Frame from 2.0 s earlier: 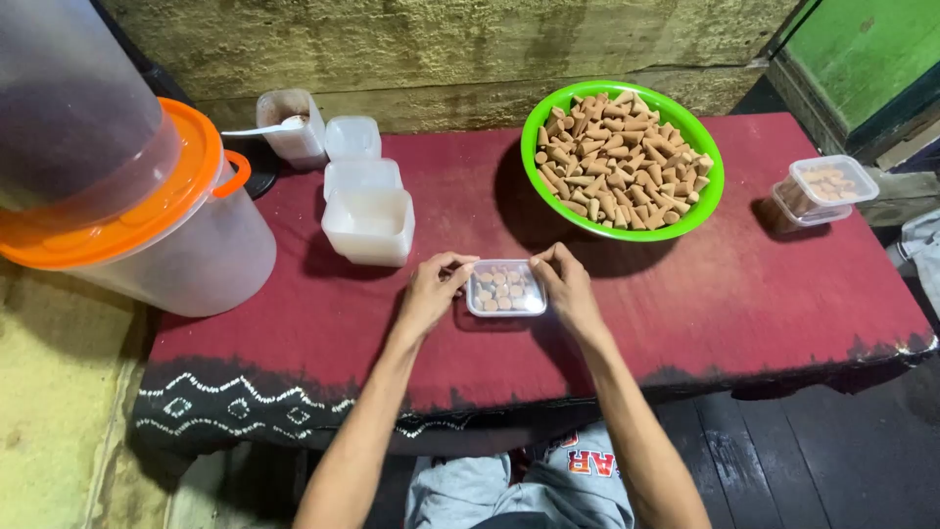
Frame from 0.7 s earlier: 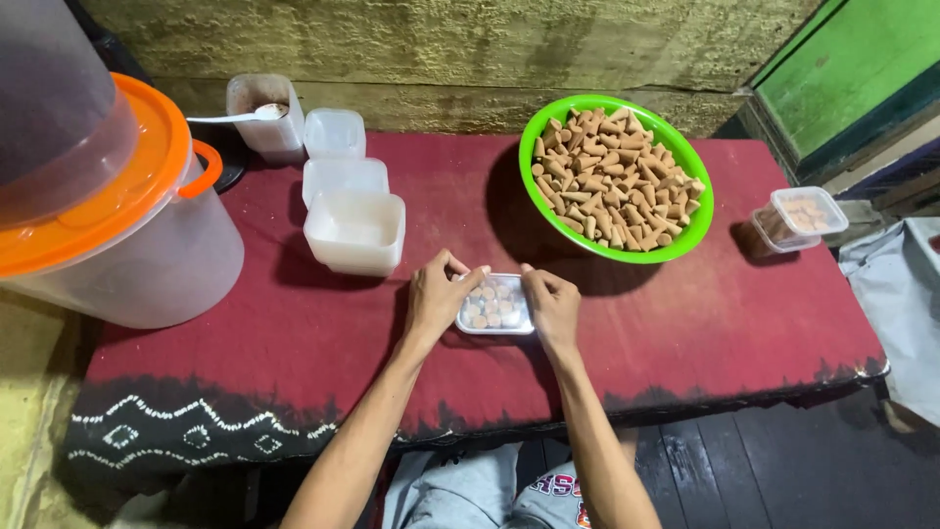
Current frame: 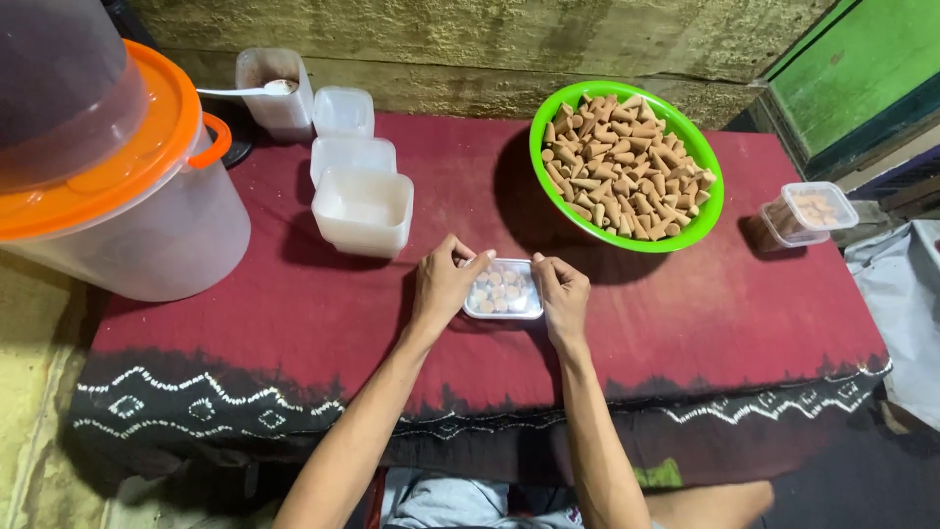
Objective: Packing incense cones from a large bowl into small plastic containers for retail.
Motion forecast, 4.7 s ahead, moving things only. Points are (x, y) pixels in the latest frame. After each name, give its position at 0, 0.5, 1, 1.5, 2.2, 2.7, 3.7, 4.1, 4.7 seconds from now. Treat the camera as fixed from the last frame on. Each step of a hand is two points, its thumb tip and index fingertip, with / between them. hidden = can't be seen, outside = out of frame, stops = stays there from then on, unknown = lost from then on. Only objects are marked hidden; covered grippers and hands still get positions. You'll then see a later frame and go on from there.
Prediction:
left hand: (492, 256)/(473, 261) (491, 258)/(474, 262) (472, 250)/(470, 261) (467, 260)/(479, 264) (471, 262)/(479, 265) (470, 262)/(479, 265) (475, 269)/(478, 265) stops

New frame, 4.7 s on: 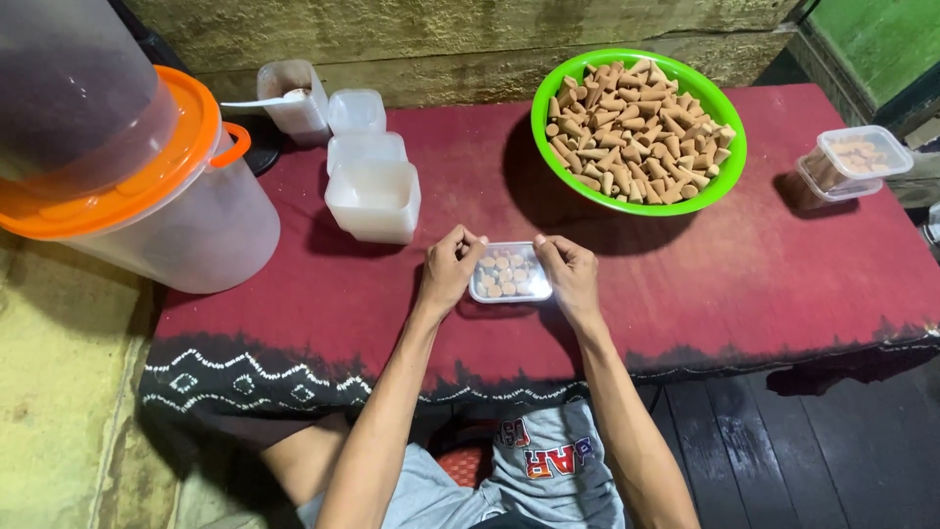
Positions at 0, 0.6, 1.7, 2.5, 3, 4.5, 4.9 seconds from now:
left hand: (482, 244)/(479, 250) (501, 245)/(492, 258) (486, 251)/(494, 242) (484, 293)/(475, 236) (496, 312)/(480, 248) (475, 277)/(480, 245) (477, 258)/(484, 252)
right hand: (539, 241)/(533, 257) (523, 246)/(519, 262) (544, 248)/(530, 252) (526, 309)/(530, 238) (518, 307)/(532, 235) (541, 285)/(531, 244) (531, 252)/(528, 249)

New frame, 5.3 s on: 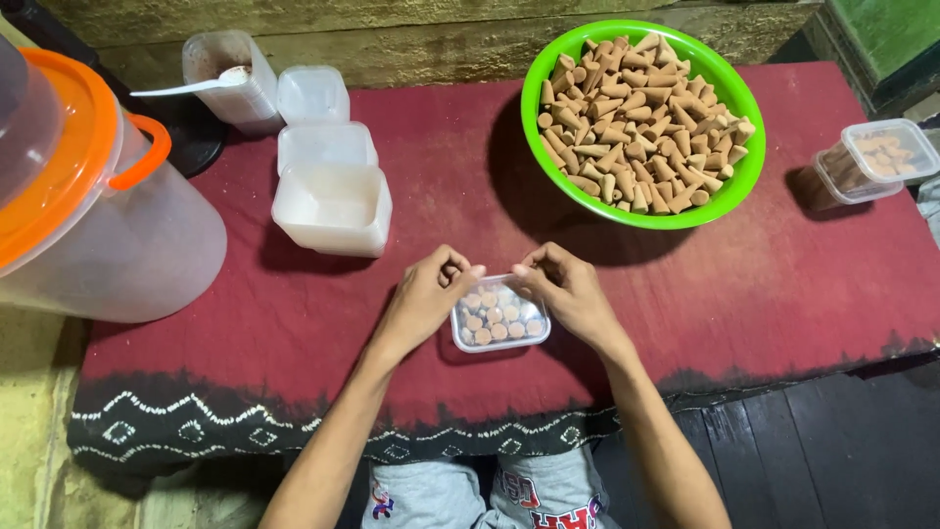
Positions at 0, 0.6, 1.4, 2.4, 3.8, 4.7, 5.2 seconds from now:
clear lidded container filled with incense cones: (499, 314) (500, 312) (555, 290) (697, 265) (892, 236) (876, 231) (876, 231)
left hand: (478, 275)/(468, 275) (455, 276)/(467, 284) (517, 302)/(522, 254) (674, 276)/(655, 265) (880, 265)/(868, 227) (760, 287)/(782, 267) (471, 272)/(484, 266)
right hand: (515, 273)/(519, 270) (540, 278)/(536, 285) (594, 303)/(601, 265) (751, 271)/(754, 266) (909, 252)/(927, 246) (850, 284)/(847, 277) (550, 237)/(544, 235)

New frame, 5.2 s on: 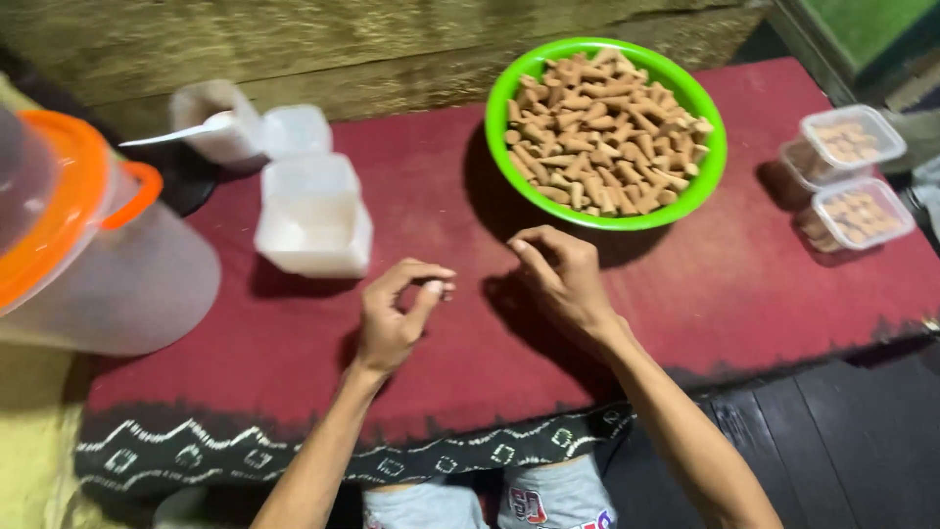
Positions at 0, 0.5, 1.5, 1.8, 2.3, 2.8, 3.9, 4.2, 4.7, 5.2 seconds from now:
single empty clear plastic container: hidden hidden (310, 232) (309, 232) (313, 233) (308, 235) (447, 253) (449, 264) (446, 268) (444, 270)
stack of nested empty plastic containers: (314, 235) (314, 235) (331, 246) (332, 244) (333, 245) (330, 248) (331, 229) (324, 234) stops
left hand: (439, 282)/(451, 275) (235, 221)/(238, 208) (251, 230)/(271, 205) (250, 231)/(270, 206) (247, 233)/(269, 204) (242, 242)/(257, 204) (355, 249)/(358, 238) (386, 282)/(397, 270) (397, 272)/(408, 243) (403, 277)/(414, 243)
right hand: (516, 244)/(511, 243) (393, 212)/(393, 219) (365, 238)/(375, 238) (368, 239)/(373, 241) (364, 232)/(374, 243) (364, 229)/(376, 241) (477, 246)/(484, 261) (486, 261)/(492, 268) (485, 257)/(499, 273) (478, 256)/(489, 272)

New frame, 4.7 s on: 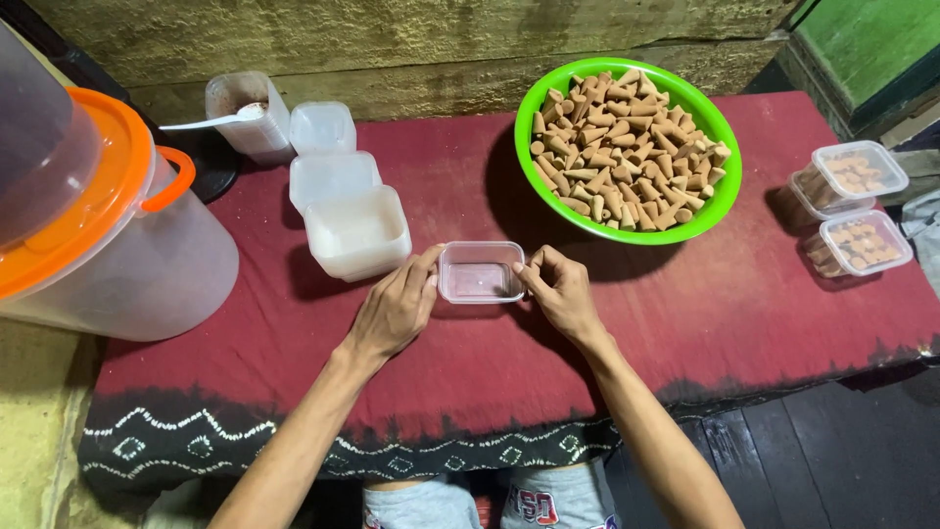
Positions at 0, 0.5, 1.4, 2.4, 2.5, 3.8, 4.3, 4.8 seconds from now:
single empty clear plastic container: (482, 273) (481, 272) (483, 275) (508, 285) (514, 281) (523, 304) stops
left hand: (432, 275)/(445, 247) (437, 280)/(450, 247) (439, 281)/(444, 247) (464, 267)/(474, 255) (479, 261)/(487, 256) (479, 272)/(472, 291) (469, 268)/(467, 278) (485, 275)/(479, 274)
right hand: (515, 264)/(529, 281) (511, 263)/(520, 280) (514, 264)/(523, 279) (542, 264)/(543, 253) (557, 266)/(550, 254) (560, 260)/(554, 255) (612, 181)/(613, 148) (661, 154)/(660, 146)

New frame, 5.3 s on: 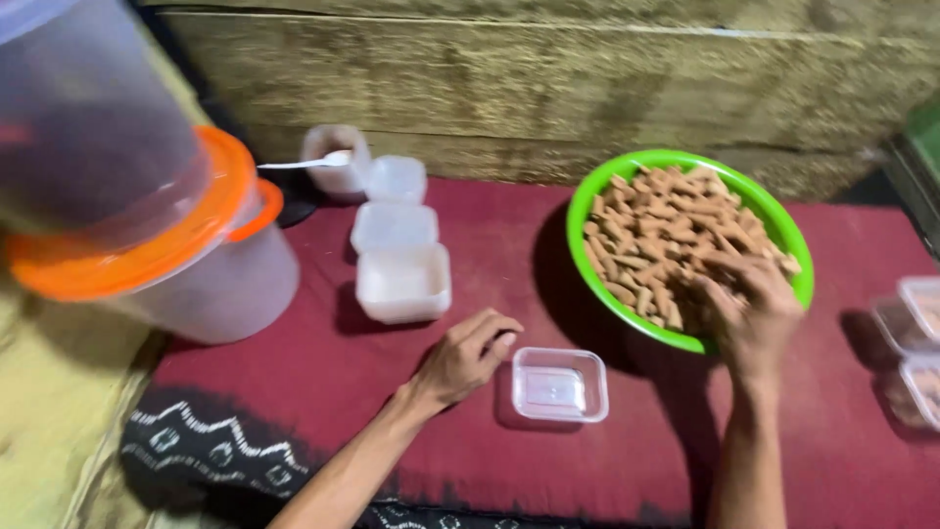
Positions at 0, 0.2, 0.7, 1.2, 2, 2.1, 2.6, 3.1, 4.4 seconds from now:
pale tan incense cone: hidden hidden hidden hidden (632, 235) (633, 230) (626, 236) (636, 235) (567, 366)
brown incense cone: hidden hidden hidden hidden hidden hidden hidden (659, 247) (589, 359)
left hand: (510, 335)/(518, 331) (532, 336)/(543, 331) (636, 231)/(636, 222) (615, 247)/(615, 241) (620, 237)/(625, 233) (624, 233)/(629, 227) (626, 240)/(631, 234) (632, 240)/(633, 227) (561, 369)/(565, 353)
right hand: (701, 273)/(712, 258) (701, 277)/(698, 265) (720, 244)/(716, 230) (648, 260)/(664, 260) (655, 267)/(663, 264) (650, 260)/(660, 259) (654, 258)/(659, 249) (668, 254)/(675, 247) (590, 366)/(593, 358)

